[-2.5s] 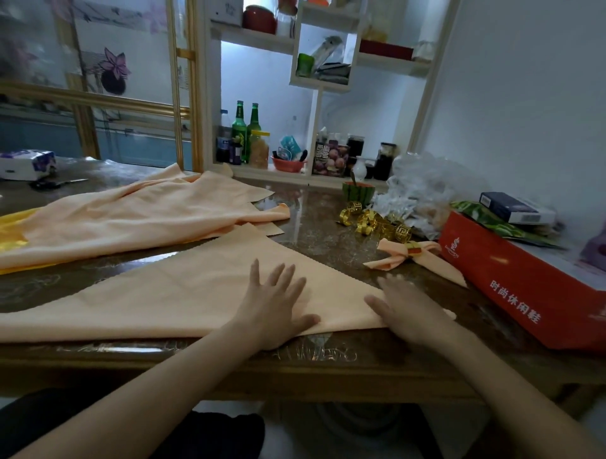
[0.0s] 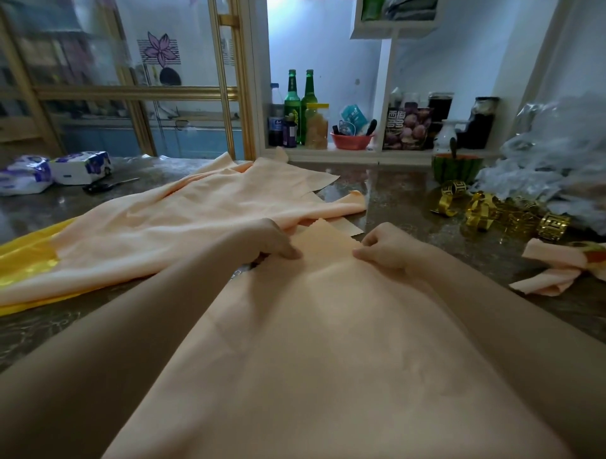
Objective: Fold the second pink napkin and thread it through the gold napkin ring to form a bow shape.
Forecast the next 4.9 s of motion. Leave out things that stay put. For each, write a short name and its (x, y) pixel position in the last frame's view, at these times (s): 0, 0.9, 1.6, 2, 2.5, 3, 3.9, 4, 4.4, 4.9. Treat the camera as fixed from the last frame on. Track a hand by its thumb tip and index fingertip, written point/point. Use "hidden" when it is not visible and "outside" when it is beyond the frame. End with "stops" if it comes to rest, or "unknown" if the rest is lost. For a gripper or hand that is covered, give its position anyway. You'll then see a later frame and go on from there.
pink cloth napkin: (327, 350) (328, 357) (330, 361) (328, 362) (328, 366) (327, 372) (329, 376) (330, 376) (332, 378) (329, 385)
left hand: (302, 259)/(289, 253) (282, 258)/(300, 260) (309, 251)/(311, 246) (314, 260)/(309, 259) (313, 272)/(313, 264) (324, 262)/(311, 268) (306, 277)/(299, 275) (305, 273)/(299, 271) (318, 286)/(308, 284) (299, 293)/(288, 296)
right hand: (353, 249)/(355, 258) (366, 253)/(348, 259) (338, 258)/(332, 247) (344, 269)/(334, 269) (339, 268)/(333, 259) (343, 271)/(342, 268) (344, 276)/(340, 272) (345, 272)/(341, 269) (348, 284)/(344, 284) (343, 295)/(340, 287)

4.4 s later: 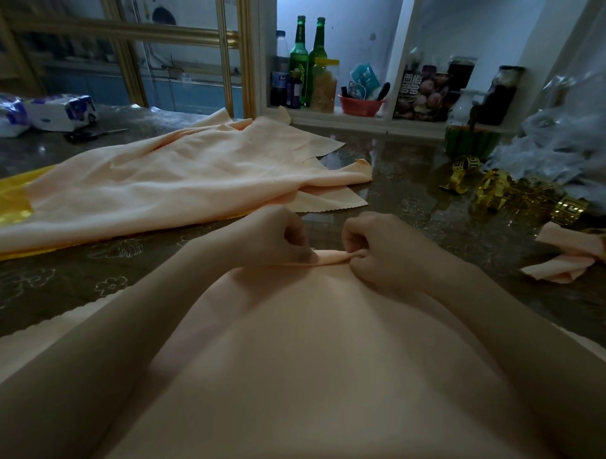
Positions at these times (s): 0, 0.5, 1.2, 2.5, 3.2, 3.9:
pink cloth napkin: (327, 350) (323, 358) (330, 300) (332, 308) (327, 310) (332, 309)
left hand: (319, 256)/(308, 253) (298, 262)/(285, 264) (300, 226)/(311, 222) (314, 231)/(322, 221) (322, 239)/(309, 245) (303, 250)/(316, 245)
right hand: (350, 255)/(347, 255) (345, 266)/(342, 258) (366, 246)/(363, 240) (350, 239)/(345, 223) (351, 249)/(361, 263) (370, 262)/(368, 255)

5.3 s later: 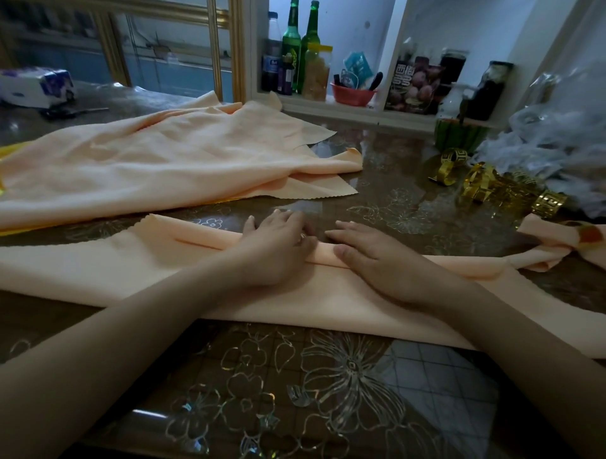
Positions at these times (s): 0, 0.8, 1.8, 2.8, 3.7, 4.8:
pink cloth napkin: (322, 289) (327, 295) (324, 300) (342, 281) (339, 280) (378, 291)
left hand: (313, 235)/(314, 234) (325, 263)/(315, 259) (336, 273)/(320, 274) (351, 284)/(334, 274) (363, 242)/(355, 234) (400, 284)/(397, 276)
right hand: (332, 244)/(320, 226) (336, 266)/(339, 273) (348, 303)/(345, 286) (348, 283)/(355, 272) (339, 265)/(341, 226) (484, 308)/(466, 288)

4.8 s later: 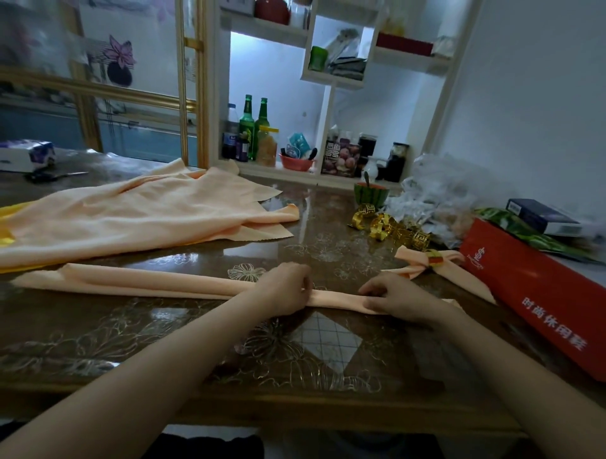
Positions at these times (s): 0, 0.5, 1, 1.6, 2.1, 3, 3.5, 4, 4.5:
pink cloth napkin: (298, 296) (297, 295) (267, 296) (249, 290) (244, 291) (259, 328) (256, 316) (277, 277) (300, 261)
left hand: (309, 288)/(309, 285) (308, 300)/(314, 278) (296, 298)/(290, 305) (224, 280)/(222, 279) (201, 290)/(183, 282) (251, 289)/(240, 281) (247, 290)/(239, 302) (273, 270)/(262, 259) (323, 252)/(330, 240)
right hand: (361, 301)/(355, 291) (335, 298)/(332, 301) (287, 294)/(286, 288) (274, 292)/(265, 289) (252, 303)/(265, 288) (258, 300)/(268, 287) (258, 313)/(261, 305) (280, 265)/(276, 261) (327, 243)/(333, 233)

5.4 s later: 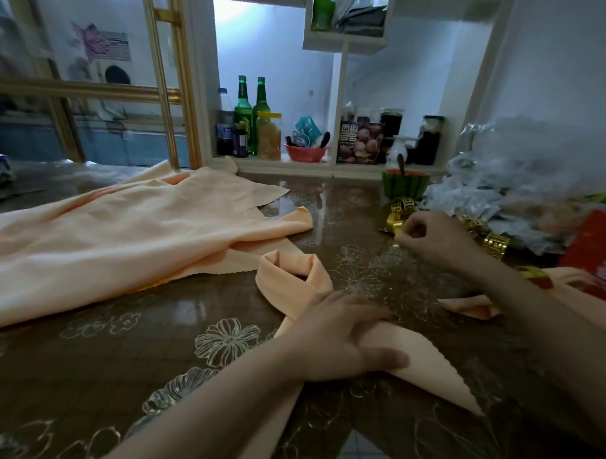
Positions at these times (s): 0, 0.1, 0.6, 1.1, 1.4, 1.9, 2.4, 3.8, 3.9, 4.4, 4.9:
pink cloth napkin: (305, 303) (308, 307) (300, 302) (298, 300) (298, 299) (298, 295) (341, 324) (332, 299) (330, 297) (333, 306) (321, 299)
gold napkin ring: (400, 234) (389, 262) (404, 315) (386, 319) (380, 317) (375, 308) (348, 293) (347, 287) (344, 290) (349, 300) (330, 314)
left hand: (405, 348)/(402, 304) (410, 359)/(402, 308) (379, 315)/(377, 302) (373, 305)/(375, 301) (381, 330)/(384, 273) (390, 322)/(386, 267) (363, 306)/(358, 257) (350, 259)/(342, 237) (361, 264)/(342, 233) (342, 267)/(330, 274) (330, 278)/(323, 266)
right hand: (394, 237)/(398, 240) (386, 273)/(392, 274) (402, 306)/(408, 327) (379, 316)/(368, 322) (376, 316)/(387, 326) (378, 305)/(390, 315) (390, 343)/(405, 361) (354, 305)/(333, 277) (355, 303)/(332, 277) (353, 333)/(353, 310) (327, 309)/(316, 322)

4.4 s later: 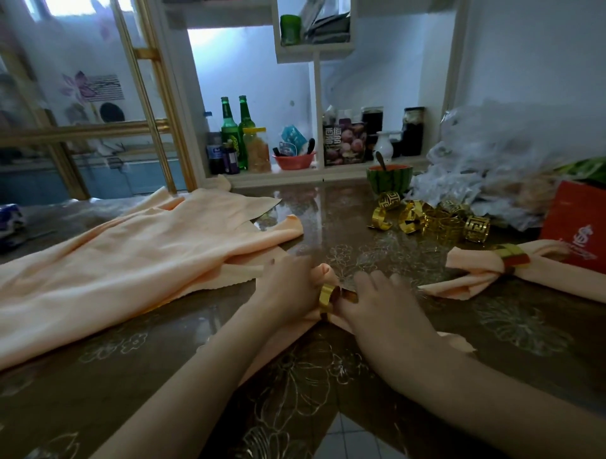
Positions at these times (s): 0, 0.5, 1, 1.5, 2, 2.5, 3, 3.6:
pink cloth napkin: (317, 303) (303, 298) (307, 311) (314, 322) (329, 297) (346, 277) (334, 249) (324, 263)
gold napkin ring: (329, 296) (310, 310) (335, 299) (341, 298) (336, 288) (334, 273) (363, 239) (343, 259)
left hand: (323, 266)/(313, 275) (311, 278)/(305, 268) (313, 308)/(310, 297) (358, 328)/(355, 271) (346, 303)/(344, 264) (336, 290)/(336, 234) (348, 261)/(343, 246) (349, 253)/(341, 247)
right hand: (337, 325)/(336, 304) (306, 306)/(300, 319) (327, 294)/(323, 308) (341, 303)/(347, 310) (347, 277)/(348, 292) (350, 255)/(349, 287) (376, 237)/(364, 242) (348, 275)/(342, 264)

